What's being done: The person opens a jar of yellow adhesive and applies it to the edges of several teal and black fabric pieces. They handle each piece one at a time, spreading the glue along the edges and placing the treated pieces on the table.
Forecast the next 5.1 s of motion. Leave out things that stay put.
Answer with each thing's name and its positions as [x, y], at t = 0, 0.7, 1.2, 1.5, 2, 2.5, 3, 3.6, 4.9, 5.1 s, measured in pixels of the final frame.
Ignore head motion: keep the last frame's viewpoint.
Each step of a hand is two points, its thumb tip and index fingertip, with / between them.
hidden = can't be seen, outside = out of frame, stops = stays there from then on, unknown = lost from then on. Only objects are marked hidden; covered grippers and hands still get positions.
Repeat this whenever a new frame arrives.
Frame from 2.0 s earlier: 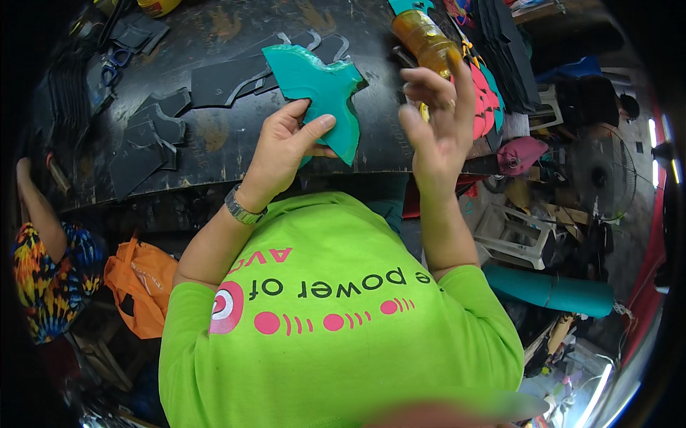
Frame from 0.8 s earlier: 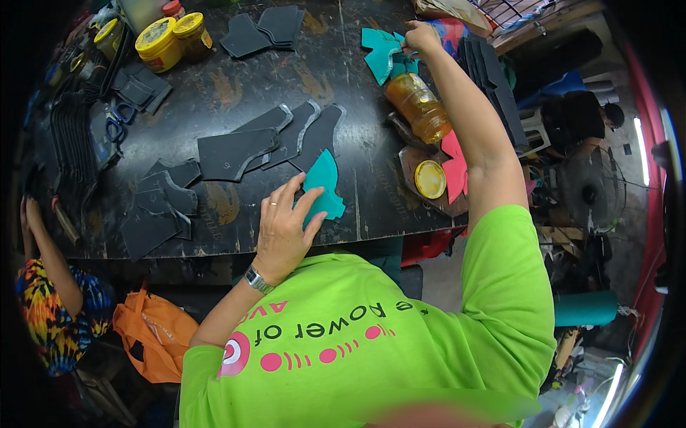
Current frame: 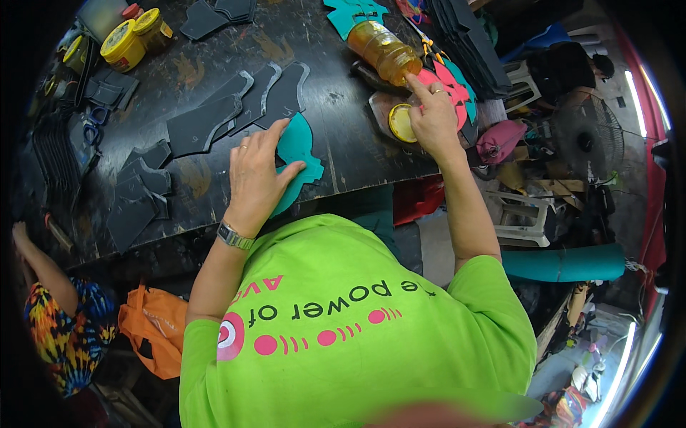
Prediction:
teal wing-shaped fabric piece: [297, 160] [314, 170] [305, 171] [306, 166] [330, 183] [333, 180] [329, 169] [331, 171] [313, 159] [313, 159]
left hand: [296, 164]/[284, 122] [313, 161]/[316, 127] [302, 158]/[309, 128] [304, 154]/[307, 126] [335, 170]/[339, 150] [335, 162]/[343, 134] [321, 148]/[333, 122] [329, 154]/[337, 128] [311, 158]/[315, 129] [310, 159]/[316, 129]
right hand: [416, 106]/[407, 78] [356, 138]/[327, 111] [347, 149]/[327, 131] [380, 143]/[355, 128] [497, 83]/[490, 50] [394, 129]/[361, 120] [373, 153]/[348, 142] [401, 122]/[374, 104] [399, 134]/[372, 121] [363, 160]/[332, 159]

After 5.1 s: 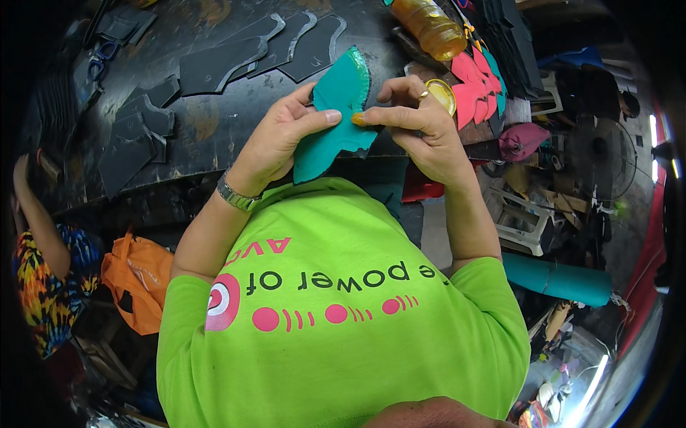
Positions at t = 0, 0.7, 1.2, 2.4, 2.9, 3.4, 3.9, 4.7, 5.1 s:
teal wing-shaped fabric piece: [338, 116] [303, 80] [331, 94] [336, 91] [328, 83] [320, 73] outside outside outside
left hand: [335, 114]/[345, 85] [290, 83]/[306, 62] [328, 113]/[339, 102] [327, 109]/[345, 95] [320, 96]/[336, 86] [315, 95]/[327, 81] outside outside outside
right hand: [392, 127]/[361, 118] [420, 111]/[409, 96] [444, 82]/[437, 54] [373, 123]/[353, 91] [368, 146]/[343, 149] [393, 99]/[382, 70] [347, 102]/[381, 59] [344, 101]/[374, 59] [348, 101]/[380, 59]

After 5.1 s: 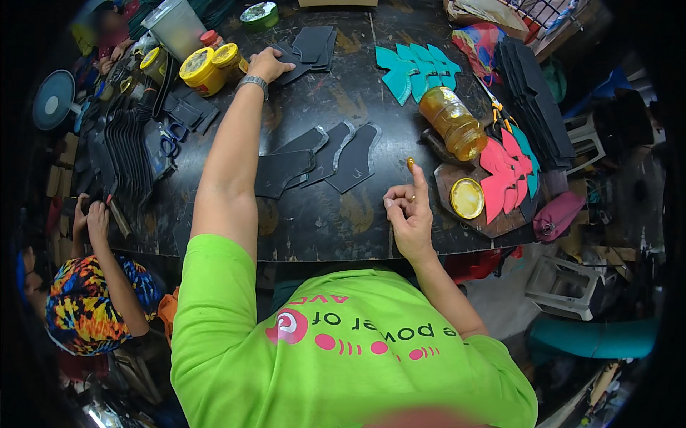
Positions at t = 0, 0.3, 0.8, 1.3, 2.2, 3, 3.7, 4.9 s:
stack of black fabric pieces: [285, 64] [284, 67] [324, 121] [381, 222] stops
black curved fabric piece: [315, 46] [315, 46] [315, 46] [315, 46] [315, 63] [302, 225] [317, 217] [325, 248]
left hand: [292, 68]/[276, 53] [293, 68]/[258, 50] [314, 114]/[306, 78] [341, 151]/[349, 129] [299, 66]/[316, 52] [325, 220]/[328, 181] [318, 234]/[308, 202] [338, 228]/[344, 217]
right hand: [388, 203]/[413, 162] [389, 201]/[415, 160] [397, 196]/[435, 155] [411, 201]/[441, 155] [408, 206]/[437, 165] [408, 199]/[430, 158] [476, 176]/[476, 148] [372, 215]/[344, 197]

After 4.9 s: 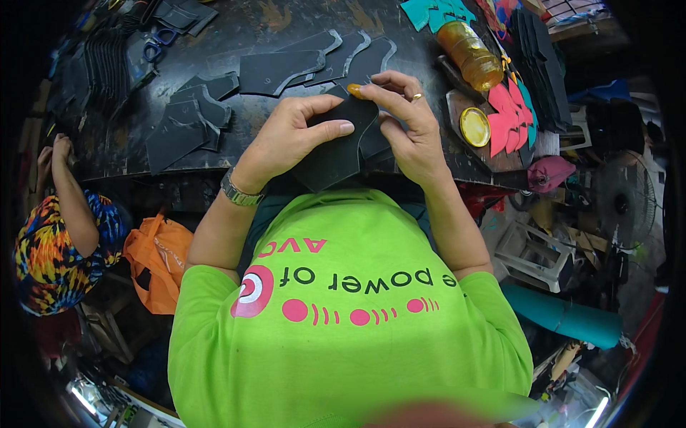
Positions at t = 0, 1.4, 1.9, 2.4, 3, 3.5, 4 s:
black curved fabric piece: [334, 144] [338, 136] [277, 0] outside outside stops
black curved fabric piece: hidden hidden [303, 127] [303, 127] [321, 117] [328, 123] [362, 152]
left hand: [349, 126]/[353, 118] [337, 90]/[355, 93] outside outside [318, 137]/[313, 96] [335, 106]/[334, 100] [375, 127]/[375, 133]
right hand: [384, 120]/[361, 93] [377, 152]/[363, 137] [391, 148]/[436, 104] [395, 137]/[436, 93] [487, 114]/[490, 88] [469, 121]/[461, 100] [412, 124]/[397, 100]

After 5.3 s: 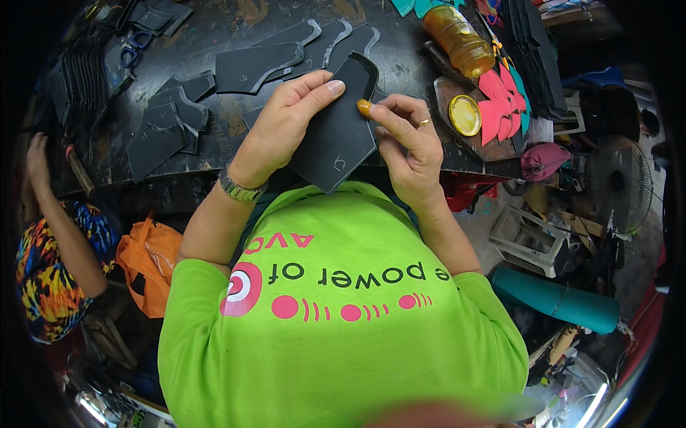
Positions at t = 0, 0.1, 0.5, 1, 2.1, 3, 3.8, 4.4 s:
black curved fabric piece: [336, 128] [334, 128] [304, 88] outside hidden hidden outside outside
black curved fabric piece: [283, 110] [283, 110] [283, 110] [283, 110] [304, 109] [332, 155] [350, 136] [350, 134]
left hand: [337, 84]/[350, 93] [336, 83]/[351, 92] [297, 48]/[313, 49] outside [311, 122]/[303, 92] [355, 123]/[364, 116] [342, 112]/[352, 103] [355, 117]/[363, 100]
right hand: [382, 134]/[366, 106] [378, 141]/[364, 115] [384, 159]/[382, 136] [378, 150]/[393, 100] [390, 130]/[412, 79] [386, 113]/[376, 95] [472, 98]/[472, 72] [408, 123]/[400, 89]

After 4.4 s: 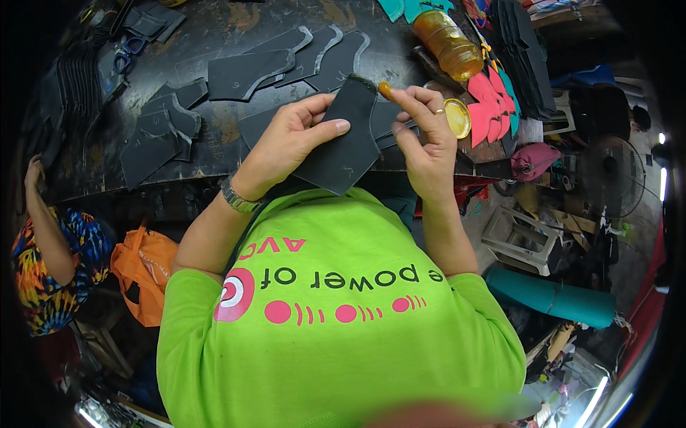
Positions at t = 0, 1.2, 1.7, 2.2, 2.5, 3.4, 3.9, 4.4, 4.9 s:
black curved fabric piece: [342, 139] [335, 136] [334, 135] [317, 104] outside outside hidden hidden hidden
black curved fabric piece: [257, 127] [257, 127] [257, 127] [257, 127] [257, 127] [257, 127] [299, 134] [313, 159] [316, 153]
left hand: [346, 122]/[353, 106] [338, 117]/[349, 99] [335, 115]/[348, 96] [305, 80]/[318, 64] outside [297, 56]/[293, 34] [315, 114]/[311, 99] [335, 137]/[340, 128] [333, 116]/[345, 113]
right hand: [398, 127]/[390, 94] [379, 144]/[367, 123] [380, 150]/[371, 134] [387, 148]/[385, 126] [387, 132]/[415, 100] [381, 132]/[411, 98] [387, 125]/[392, 99] [369, 122]/[351, 105] [371, 131]/[358, 112]

